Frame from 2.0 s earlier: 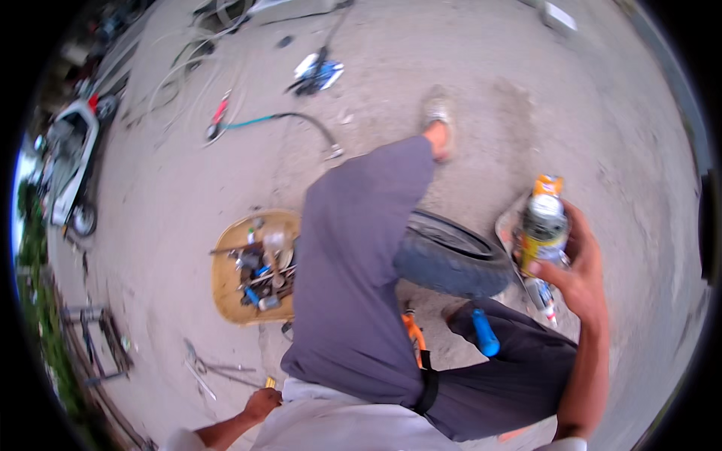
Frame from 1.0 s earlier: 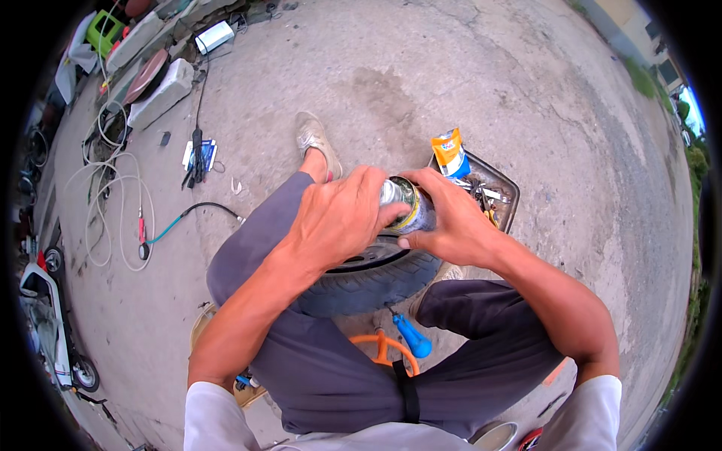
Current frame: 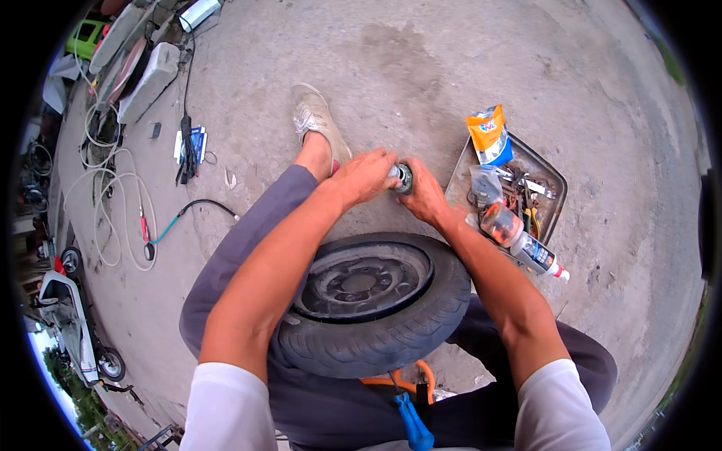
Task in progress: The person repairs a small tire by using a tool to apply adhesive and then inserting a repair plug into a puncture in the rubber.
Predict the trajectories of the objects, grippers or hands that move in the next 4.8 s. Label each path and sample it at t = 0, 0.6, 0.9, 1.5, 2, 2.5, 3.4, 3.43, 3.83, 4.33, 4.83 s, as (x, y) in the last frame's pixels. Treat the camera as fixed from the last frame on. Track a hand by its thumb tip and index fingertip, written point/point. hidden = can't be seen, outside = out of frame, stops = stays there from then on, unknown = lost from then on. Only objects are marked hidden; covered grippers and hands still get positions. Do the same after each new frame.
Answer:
metal cap with applicator brush: (395, 174) (408, 183) (409, 179) (402, 173) (384, 167) (383, 182) (353, 391) (354, 391) (351, 393) (349, 386) (346, 385)
blue-handled tire repair tool: (412, 421) (412, 421) (414, 420) (419, 398) (430, 413) stops
left hand: (397, 181)/(389, 167) (401, 195)/(402, 173) (401, 189)/(403, 169) (396, 181)/(404, 162) (378, 174)/(386, 153) (366, 183)/(386, 172) (329, 395)/(338, 401) (330, 397)/(339, 402) (339, 407)/(330, 394) (344, 404)/(328, 377) (343, 405)/(324, 378)
right hand: (400, 194)/(402, 164) (441, 350)/(474, 330) (405, 386)/(396, 374) (427, 403)/(428, 374) (418, 406)/(429, 373) (412, 408)/(422, 375) (413, 410)/(428, 373) stops

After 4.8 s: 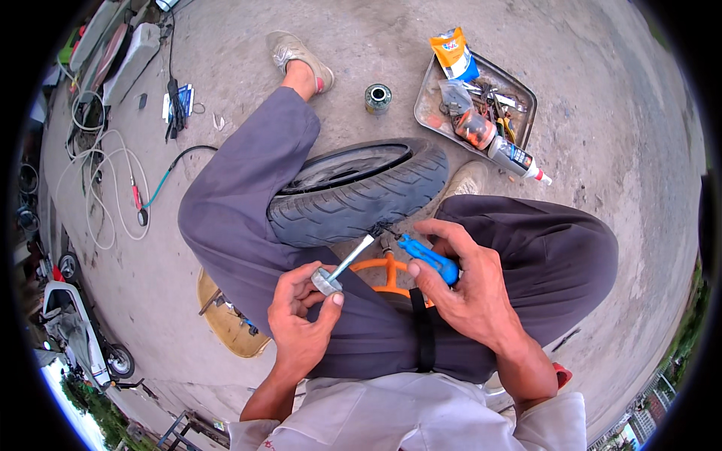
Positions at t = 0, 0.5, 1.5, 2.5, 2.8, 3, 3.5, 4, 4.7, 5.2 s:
metal cap with applicator brush: (341, 268) (324, 275) hidden (376, 90) stops
blue-handled tire repair tool: (428, 257) (425, 260) (396, 244) (418, 250) (409, 238) (410, 239) (398, 231) (398, 239) (407, 260) (414, 242)
small black tire on rim: (358, 191) (358, 191) (358, 191) (371, 192) (371, 190) (371, 186) (376, 188) (377, 184) (377, 186) (373, 180)
left hand: (341, 297)/(318, 264) (322, 298)/(298, 262) (372, 99)/(356, 77) (360, 239)/(355, 189) (357, 241)/(352, 189) (360, 232)/(355, 183) (355, 227)/(353, 179) (348, 227)/(343, 178) (347, 230)/(342, 181) (339, 224)/(334, 171)
right hand: (415, 268)/(423, 229) (411, 272)/(420, 231) (425, 271)/(414, 233) (413, 263)/(440, 268) (405, 248)/(426, 261) (408, 251)/(432, 258) (398, 244)/(422, 249) (393, 251)/(419, 256) (405, 275)/(429, 280) (409, 258)/(433, 258)

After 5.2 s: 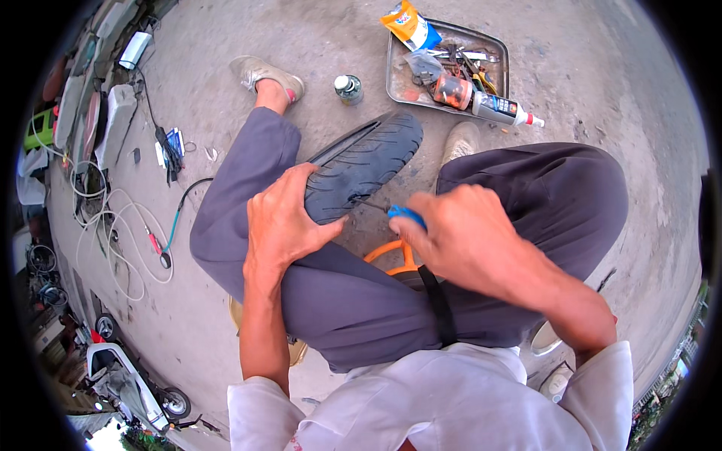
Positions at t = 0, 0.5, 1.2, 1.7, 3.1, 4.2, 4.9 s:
metal cap with applicator brush: (342, 82) (342, 82) (342, 82) (342, 82) (295, 249) (357, 262) (290, 188)
left hand: (335, 217)/(315, 169) (338, 216)/(315, 166) (338, 218)/(316, 167) (328, 102)/(325, 77) (287, 265)/(268, 243) (350, 276)/(341, 268) (324, 206)/(266, 199)
right hand: (402, 231)/(429, 225) (405, 222)/(427, 226) (412, 221)/(421, 215) (403, 233)/(424, 217) (405, 225)/(421, 207) (408, 224)/(416, 200) (417, 226)/(415, 213)

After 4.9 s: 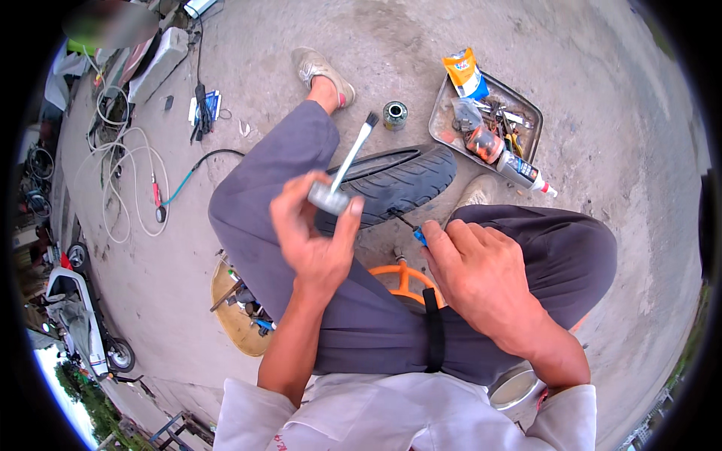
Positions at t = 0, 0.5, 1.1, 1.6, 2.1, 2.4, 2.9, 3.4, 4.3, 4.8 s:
metal cap with applicator brush: (340, 180) (341, 165) (335, 141) (330, 149) (333, 175) (300, 198) (301, 152) (355, 133) (341, 189) (362, 222)
blue-handled tire repair tool: (421, 236) (439, 244) (392, 202) (418, 231) (418, 243) (391, 236) (387, 232) (420, 220) (436, 253) (427, 289)
small black tire on rim: (384, 187) (384, 187) (382, 178) (378, 184) (377, 196) (369, 196) (351, 201) (351, 196) (357, 222) (360, 231)
left hand: (358, 208)/(312, 183) (359, 182)/(318, 160) (351, 161)/(313, 142) (345, 163)/(311, 149) (345, 190)/(312, 177) (321, 210)/(290, 203) (316, 171)/(284, 153) (364, 160)/(346, 128) (352, 204)/(316, 185) (377, 236)/(339, 216)
right hand: (437, 250)/(440, 237) (430, 247)/(450, 243) (399, 217)/(415, 212) (413, 237)/(436, 236) (406, 244)/(412, 240) (384, 244)/(395, 231) (406, 244)/(400, 229) (422, 233)/(425, 218) (428, 256)/(439, 246) (425, 299)/(442, 294)

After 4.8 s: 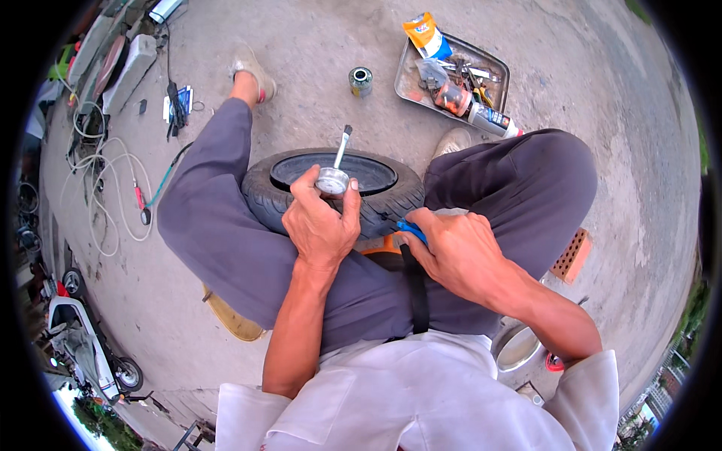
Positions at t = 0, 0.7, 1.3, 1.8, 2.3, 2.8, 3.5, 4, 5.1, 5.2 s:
metal cap with applicator brush: (336, 169) (324, 156) (344, 169) (336, 176) (338, 180) (335, 174) (340, 69) (357, 82) (347, 83) (345, 83)
blue-handled tire repair tool: (410, 229) (406, 193) (414, 229) (398, 230) (407, 227) (421, 231) stops
left hand: (353, 184)/(313, 167) (347, 170)/(301, 153) (359, 183)/(319, 169) (357, 192)/(313, 179) (358, 194)/(317, 181) (349, 186)/(311, 173) (339, 78)/(335, 59) (353, 91)/(352, 78) (343, 94)/(346, 76) (342, 94)/(345, 75)
right hand: (409, 239)/(426, 233) (395, 196)/(404, 197) (412, 234)/(422, 225) (402, 243)/(409, 229) (401, 237)/(416, 222) (417, 237)/(422, 226) (415, 227)/(421, 218) (417, 229)/(421, 211) (415, 231)/(419, 217) (415, 232)/(419, 218)

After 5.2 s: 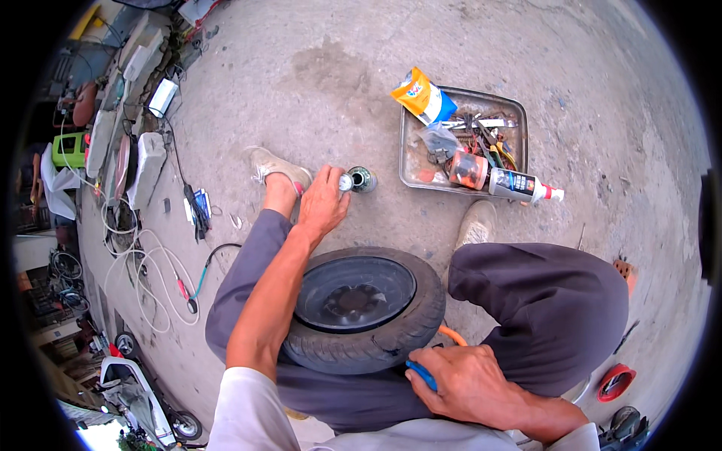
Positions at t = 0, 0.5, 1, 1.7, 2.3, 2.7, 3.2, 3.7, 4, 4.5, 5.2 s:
metal cap with applicator brush: (345, 183) (336, 187) (330, 191) (359, 387) (390, 384) (402, 384) (406, 387) (369, 323) (362, 331) (367, 313) (366, 288)
blue-handled tire repair tool: (422, 374) (421, 374) (420, 371) (432, 367) (433, 367) (436, 364) (436, 363) (419, 368) (428, 378) (433, 343) (430, 314)
left hand: (345, 195)/(343, 174) (336, 197)/(324, 181) (330, 205)/(317, 188) (349, 396)/(342, 388) (381, 398)/(381, 397) (399, 396)/(399, 397) (400, 404)/(399, 404) (376, 335)/(352, 332) (371, 340)/(342, 342) (376, 336)/(354, 330) (374, 308)/(356, 294)
right hand: (414, 378)/(420, 362) (411, 377)/(425, 367) (412, 376)/(425, 365) (423, 372)/(429, 355) (424, 372)/(431, 356) (425, 368)/(434, 352) (427, 369)/(434, 354) (423, 374)/(433, 370) (425, 384)/(440, 378) (427, 353)/(430, 347) (438, 315)/(432, 310)

